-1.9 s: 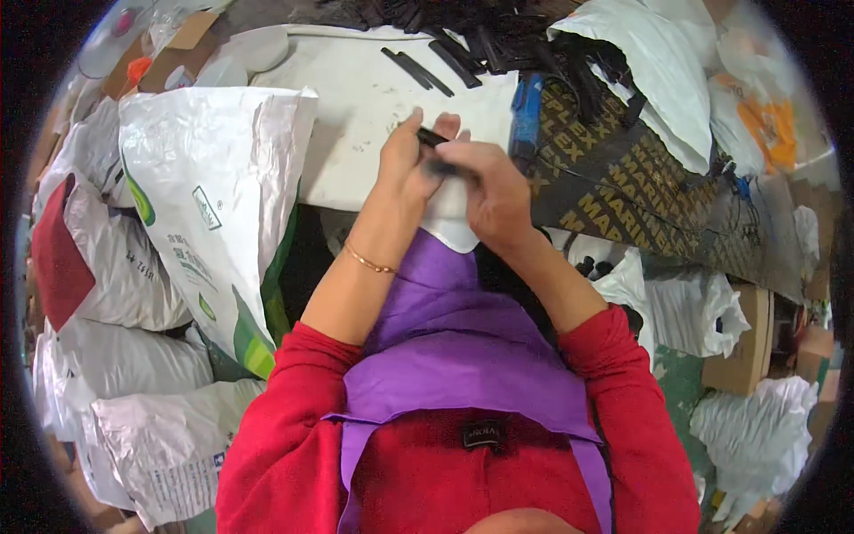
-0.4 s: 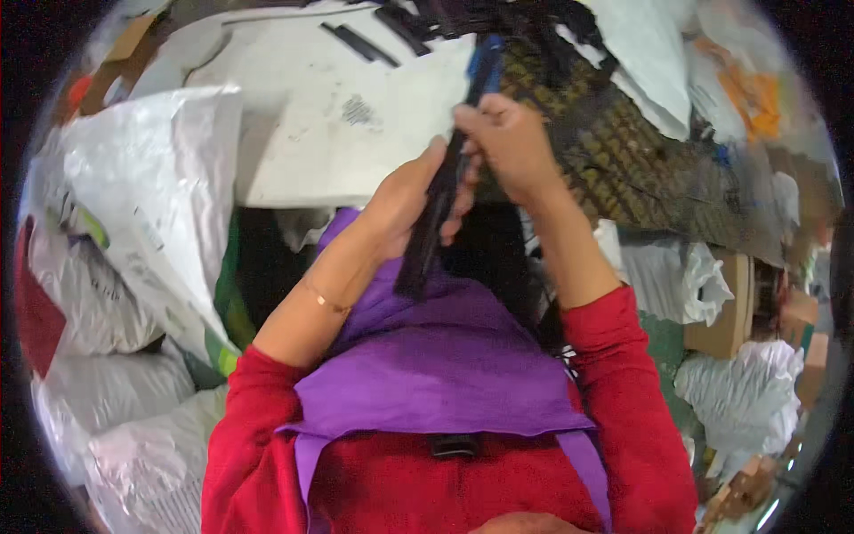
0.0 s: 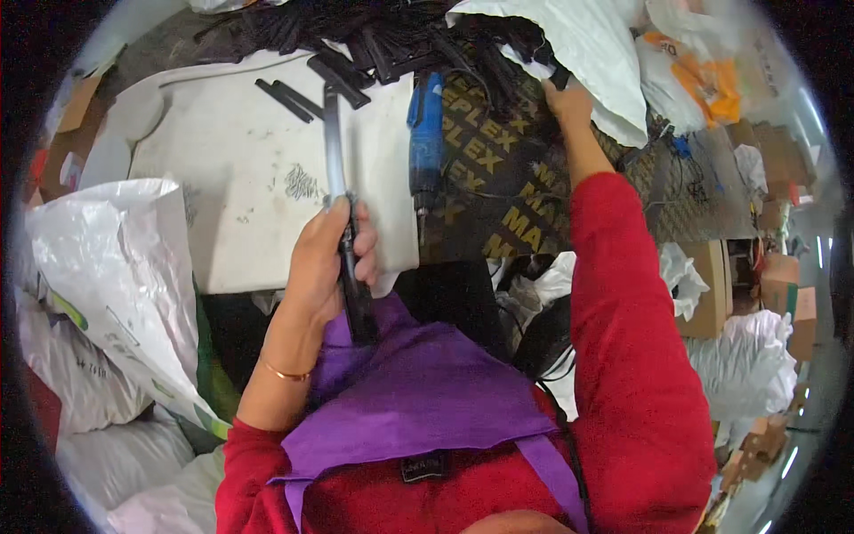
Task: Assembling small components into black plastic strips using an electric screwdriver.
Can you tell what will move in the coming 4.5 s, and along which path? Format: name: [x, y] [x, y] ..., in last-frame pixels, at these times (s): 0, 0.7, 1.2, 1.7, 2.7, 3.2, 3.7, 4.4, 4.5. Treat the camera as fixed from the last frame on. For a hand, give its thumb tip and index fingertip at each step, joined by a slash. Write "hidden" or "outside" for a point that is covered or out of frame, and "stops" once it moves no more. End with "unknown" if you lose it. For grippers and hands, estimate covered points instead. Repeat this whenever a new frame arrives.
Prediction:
black plastic handle base: [352, 274] [408, 220] [412, 290] [404, 293] [259, 296] [250, 264] [229, 274] [215, 293] [216, 298]
flat black strip: [334, 144] [394, 119] [381, 142] [325, 173] [172, 209] [177, 194] [131, 240] [112, 275] [113, 277]
black plastic handle cover: [556, 75] [466, 255] [441, 284] [419, 293] [261, 295] [252, 262] [231, 272] [217, 290] [217, 295]
small metal screw: hidden hidden hidden hidden hidden hidden [327, 181] [282, 286] [283, 295]
left hand: [338, 199]/[362, 215] [419, 207]/[433, 199] [417, 275]/[424, 215] [378, 254]/[396, 233] [191, 251]/[238, 237] [190, 218]/[229, 207] [153, 254]/[187, 229] [128, 288]/[163, 253] [130, 291]/[165, 255]
right hand: [543, 80]/[561, 84] [471, 288]/[477, 238] [444, 318]/[454, 265] [415, 317]/[425, 268] [320, 299]/[326, 280] [327, 189]/[333, 184] [333, 182]/[334, 176] [288, 286]/[285, 278] [288, 294]/[287, 285]

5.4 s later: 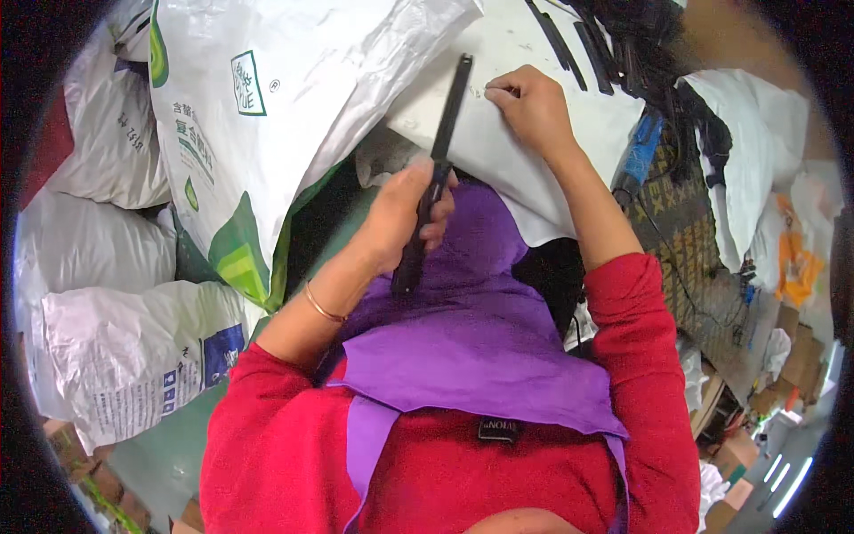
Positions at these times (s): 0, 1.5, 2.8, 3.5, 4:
blue electric screwdriver: [639, 155] [639, 155] [639, 155] [647, 152] [679, 219]
black plastic handle base: [422, 227] [416, 200] [519, 224] [495, 239] [496, 236]
flat black strip: [452, 107] [437, 86] [565, 104] [530, 133] [523, 132]
black plastic handle cover: [424, 227] [419, 200] [522, 225] [498, 239] [498, 236]
small metal screw: hidden [478, 95] [556, 156] [522, 179] [521, 179]
left hand: [429, 156]/[452, 185] [419, 130]/[444, 152] [532, 144]/[551, 178] [501, 164]/[525, 199] [501, 166]/[526, 201]
right hand: [493, 91]/[495, 84] [486, 98]/[490, 92] [567, 165]/[552, 159] [636, 156]/[644, 154] [712, 212]/[697, 184]

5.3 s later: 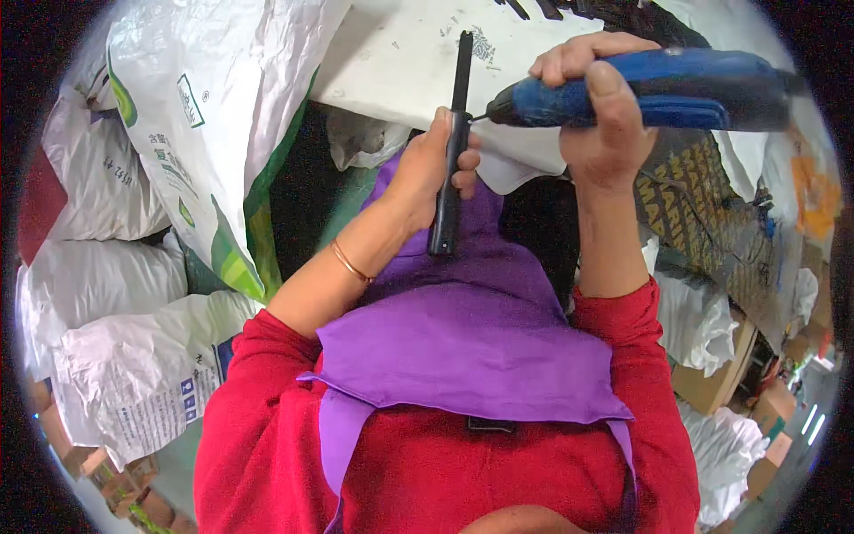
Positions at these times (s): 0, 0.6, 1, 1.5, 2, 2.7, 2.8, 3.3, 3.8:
blue electric screwdriver: [640, 92] [620, 94] [609, 64] [561, 13] [645, 100] [627, 89] [623, 74] [612, 40] outside
black plastic handle base: [450, 184] [448, 183] [448, 183] [435, 195] [424, 56] [422, 59] [424, 57] [434, 55] outside
flat black strip: [462, 71] [464, 70] [463, 70] [483, 102] outside outside outside outside hidden
black plastic handle cover: [452, 184] [451, 183] [451, 183] [437, 195] [426, 56] [424, 59] [426, 57] [437, 55] outside
left hand: [441, 109]/[475, 141] [444, 111]/[475, 142] [459, 123]/[478, 143] [477, 138]/[472, 153] [422, 1]/[416, 17] outside/[409, 18] outside/[411, 17] outside/[435, 11] outside
right hand: [610, 82]/[596, 49] [609, 79]/[598, 38] [577, 56]/[563, 24] [547, 15]/outside [674, 87]/[663, 58] [624, 70]/[624, 45] [608, 57]/[607, 34] [611, 6]/[601, 17] outside

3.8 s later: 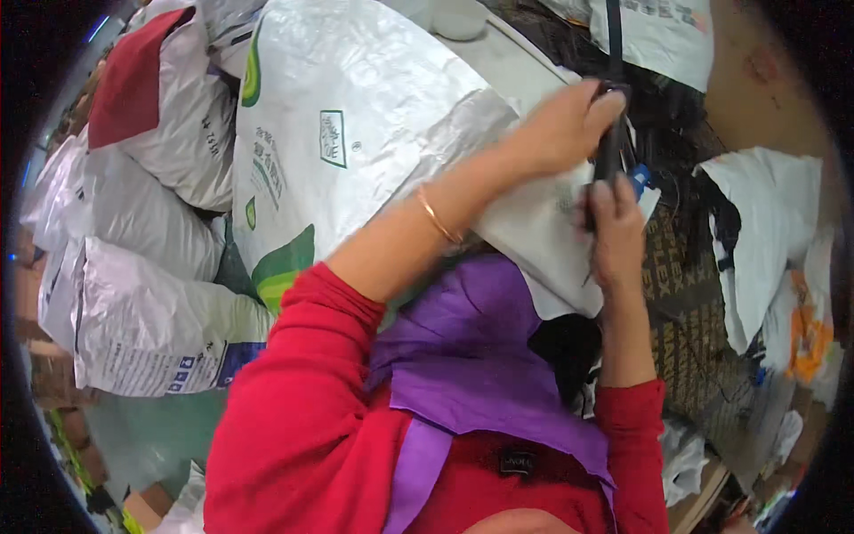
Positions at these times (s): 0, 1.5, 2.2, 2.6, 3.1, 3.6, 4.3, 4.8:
black plastic handle base: hidden hidden [587, 64] [599, 95] [596, 232] [553, 224] [474, 289] [537, 352]
flat black strip: hidden [587, 137] hidden hidden [630, 252] [602, 262] [571, 225] [625, 287]
left hand: [602, 104]/[595, 100] [585, 194]/[581, 172] [560, 206]/[548, 171] [561, 197]/[552, 173] [600, 189]/[610, 198] [584, 240]/[569, 241] [484, 234]/[494, 248] [581, 312]/[588, 326]
right hand: [596, 181]/[612, 156] [592, 140]/[596, 142] [580, 77]/[601, 72] [607, 120]/[614, 104] [614, 269]/[608, 262] [631, 279]/[637, 276] [588, 220]/[581, 223] [618, 288]/[612, 286]

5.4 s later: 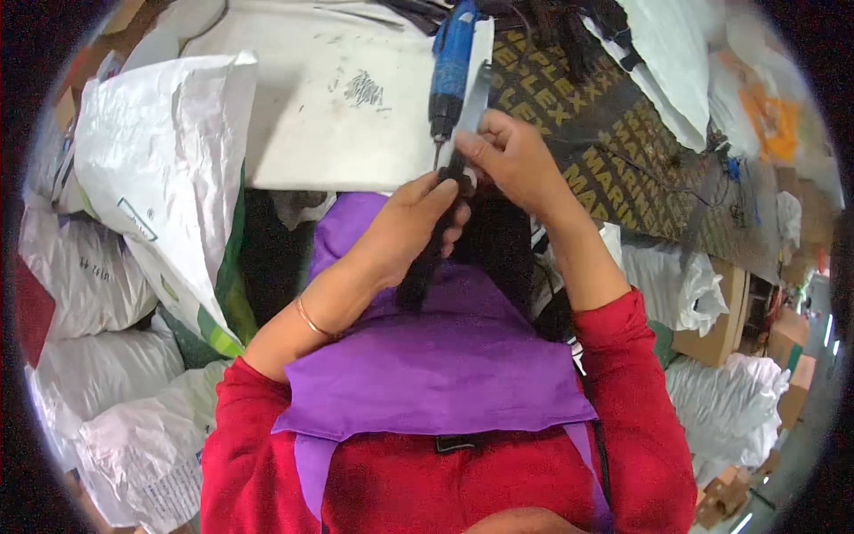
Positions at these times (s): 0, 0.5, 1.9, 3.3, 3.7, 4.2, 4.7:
black plastic handle base: [430, 243] [402, 210] [430, 240] [417, 200] [390, 190] [418, 181] [421, 219]
flat black strip: [470, 117] [391, 82] [404, 88] [331, 109] [316, 91] [372, 49] [369, 94]
black plastic handle cover: hidden hidden [508, 134] [422, 206] [509, 62] stops
black plastic handle cover: hidden hidden hidden hidden hidden [600, 65] [566, 164]
left hand: [456, 182]/[471, 191] [403, 139]/[425, 143] [416, 165]/[442, 164] [362, 151]/[386, 142] [352, 130]/[367, 123] [410, 118]/[423, 104] [415, 165]/[427, 153]
right hand: [470, 126]/[470, 131] [564, 58]/[561, 60] [540, 107]/[543, 71] [407, 197]/[417, 170] [528, 33]/[536, 23] [621, 83]/[631, 76] [583, 149]/[568, 117]

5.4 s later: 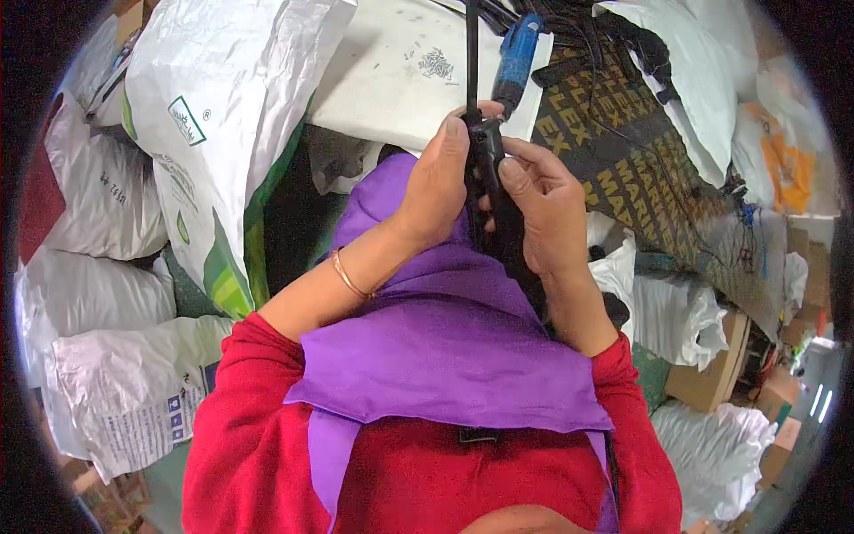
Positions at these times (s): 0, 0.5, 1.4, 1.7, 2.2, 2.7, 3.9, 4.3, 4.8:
black plastic handle base: [475, 180] [481, 184] [432, 140] [431, 139] [435, 142] [439, 138] [396, 128] [389, 120] [405, 131]
flat black strip: [472, 53] [464, 59] [367, 43] [367, 45] [368, 47] [390, 41] [399, 19] [385, 22] [393, 26]
black plastic handle cover: [502, 187] [495, 190] [442, 147] [438, 143] [443, 149] [442, 138] [400, 128] [392, 119] [407, 130]
left hand: [458, 115]/[493, 113] [494, 141]/[499, 127] [392, 67]/[419, 79] [389, 67]/[419, 81] [394, 68]/[423, 78] [408, 80]/[447, 95] [410, 97]/[413, 121] [393, 82]/[406, 106] [389, 89]/[428, 108]
right hand: [503, 162]/[496, 145] [495, 166]/[491, 144] [454, 210]/[477, 176] [451, 203]/[475, 174] [457, 206]/[480, 180] [457, 198]/[461, 208] [467, 70]/[468, 63] [462, 87]/[467, 82] [445, 90]/[447, 91]

